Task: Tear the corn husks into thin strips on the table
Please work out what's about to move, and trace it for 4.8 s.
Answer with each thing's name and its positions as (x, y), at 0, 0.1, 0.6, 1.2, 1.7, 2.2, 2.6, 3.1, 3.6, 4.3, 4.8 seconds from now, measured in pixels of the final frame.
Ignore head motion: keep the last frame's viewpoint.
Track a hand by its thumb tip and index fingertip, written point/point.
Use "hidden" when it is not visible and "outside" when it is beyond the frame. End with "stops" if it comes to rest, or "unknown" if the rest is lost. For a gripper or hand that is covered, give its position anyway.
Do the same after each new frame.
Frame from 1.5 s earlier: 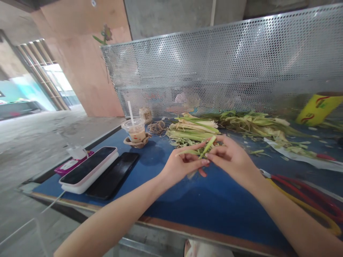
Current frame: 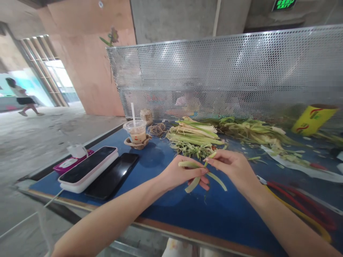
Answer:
green corn husk strips being knotted: (203, 170) (203, 170) (196, 157) (195, 154) (202, 157) (204, 154) (205, 155) (200, 156) (197, 157) (199, 157) (200, 157)
left hand: (211, 172)/(208, 176) (208, 168)/(209, 173) (200, 158)/(203, 159) (201, 159)/(187, 138) (200, 161)/(192, 144) (203, 161)/(198, 149) (205, 163)/(205, 160) (201, 160)/(199, 160) (201, 161)/(199, 162) (204, 161)/(204, 163) (202, 161)/(202, 164)
right hand: (206, 159)/(210, 165) (207, 158)/(209, 164) (204, 171)/(195, 172) (208, 159)/(208, 161) (207, 161)/(207, 162) (207, 160)/(209, 162) (206, 160)/(211, 162) (209, 158)/(209, 152) (205, 164)/(202, 166) (203, 161)/(208, 156) (205, 159)/(204, 158)

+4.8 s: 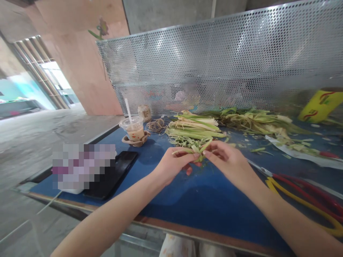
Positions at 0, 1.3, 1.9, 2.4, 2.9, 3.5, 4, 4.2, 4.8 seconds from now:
green corn husk strips being knotted: (200, 151) (205, 163) (205, 161) (208, 168) (206, 171) (207, 172) (200, 168) (203, 164) (203, 165)
left hand: (202, 156)/(202, 159) (211, 165)/(208, 175) (207, 161)/(203, 174) (210, 167)/(206, 176) (211, 170)/(210, 178) (207, 168)/(209, 177) (207, 165)/(203, 175) (205, 160)/(205, 169) (204, 161)/(203, 172)
right hand: (204, 153)/(204, 153) (208, 157)/(203, 158) (211, 153)/(210, 154) (212, 162)/(200, 166) (213, 171)/(201, 170) (217, 172)/(204, 172) (212, 175)/(199, 176) (218, 157)/(208, 148) (205, 158)/(202, 157)

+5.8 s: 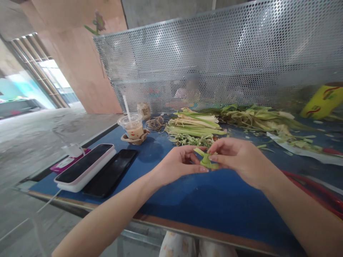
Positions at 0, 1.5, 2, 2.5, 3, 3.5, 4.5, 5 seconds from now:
green corn husk strips being knotted: (206, 160) (202, 153) (203, 153) (199, 150) (200, 153) stops
left hand: (209, 172)/(209, 158) (194, 144)/(196, 151) (208, 161)/(205, 155) (208, 161)/(197, 148) (207, 161)/(202, 152) (203, 158)/(197, 153) (204, 151)/(209, 145) (199, 148)/(208, 144)
right hand: (208, 158)/(211, 154) (203, 157)/(205, 156) (207, 152)/(208, 149) (207, 156)/(206, 139) (206, 159)/(206, 142) (213, 159)/(207, 143) (200, 154)/(197, 148) (201, 154)/(201, 156)

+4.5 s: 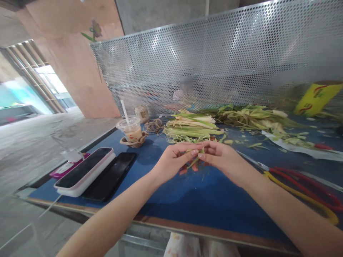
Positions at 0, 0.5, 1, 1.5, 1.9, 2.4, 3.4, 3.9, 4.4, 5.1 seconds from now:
green corn husk strips being knotted: (197, 156) (197, 154) (202, 152) (203, 152) (197, 150) (197, 153) (199, 157) (198, 148) (203, 147) (202, 148)
left hand: (200, 151)/(205, 145) (196, 148)/(204, 144) (199, 162)/(190, 128) (203, 163)/(197, 143) (207, 156)/(203, 158) (206, 163)/(207, 158) (204, 160)/(206, 161) (198, 150)/(205, 149) (198, 150)/(202, 145) (201, 156)/(200, 141)
right hand: (197, 154)/(194, 149) (198, 154)/(198, 156) (199, 155)/(202, 155) (205, 145)/(202, 148) (201, 148)/(201, 150) (207, 142)/(206, 145) (212, 163)/(217, 166) (198, 152)/(196, 152) (197, 156)/(200, 157) (200, 154)/(200, 154)

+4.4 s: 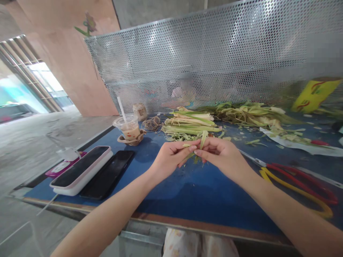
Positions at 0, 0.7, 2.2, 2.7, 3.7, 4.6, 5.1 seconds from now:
green corn husk strips being knotted: (201, 144) (200, 145) (199, 145) (198, 152) (195, 150) (193, 144) (190, 142)
left hand: (195, 147)/(200, 142) (199, 153)/(198, 138) (203, 158)/(192, 141) (193, 149)/(192, 152) (200, 152)/(195, 144) (197, 149)/(195, 145) (196, 148)/(193, 138)
right hand: (195, 153)/(198, 154) (197, 151)/(198, 151) (195, 151)/(194, 153) (195, 154)/(198, 158) (198, 150)/(197, 152) (202, 146)/(201, 148) (201, 147)/(200, 150)

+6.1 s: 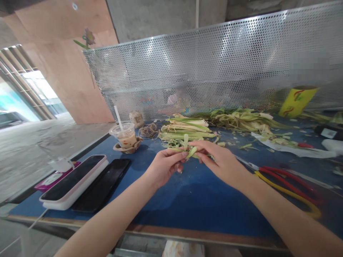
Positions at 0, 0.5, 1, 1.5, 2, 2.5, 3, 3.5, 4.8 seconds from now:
green corn husk strips being knotted: (188, 150) (187, 153) (192, 152) (192, 153) (193, 151) (191, 153) (189, 158) (193, 157) (193, 162)
left hand: (190, 154)/(189, 154) (186, 154)/(187, 151) (194, 158)/(196, 157) (192, 153)/(193, 160) (194, 155)/(195, 160) (195, 158)/(195, 164) (199, 163)/(195, 171) (195, 161)/(190, 177) (196, 169)/(201, 163)
right hand: (199, 155)/(188, 147) (201, 159)/(187, 157) (197, 154)/(198, 158) (195, 154)/(200, 154) (196, 152)/(200, 155) (198, 154)/(199, 157) (199, 160)/(184, 160) (197, 156)/(190, 149) (205, 164)/(195, 161)

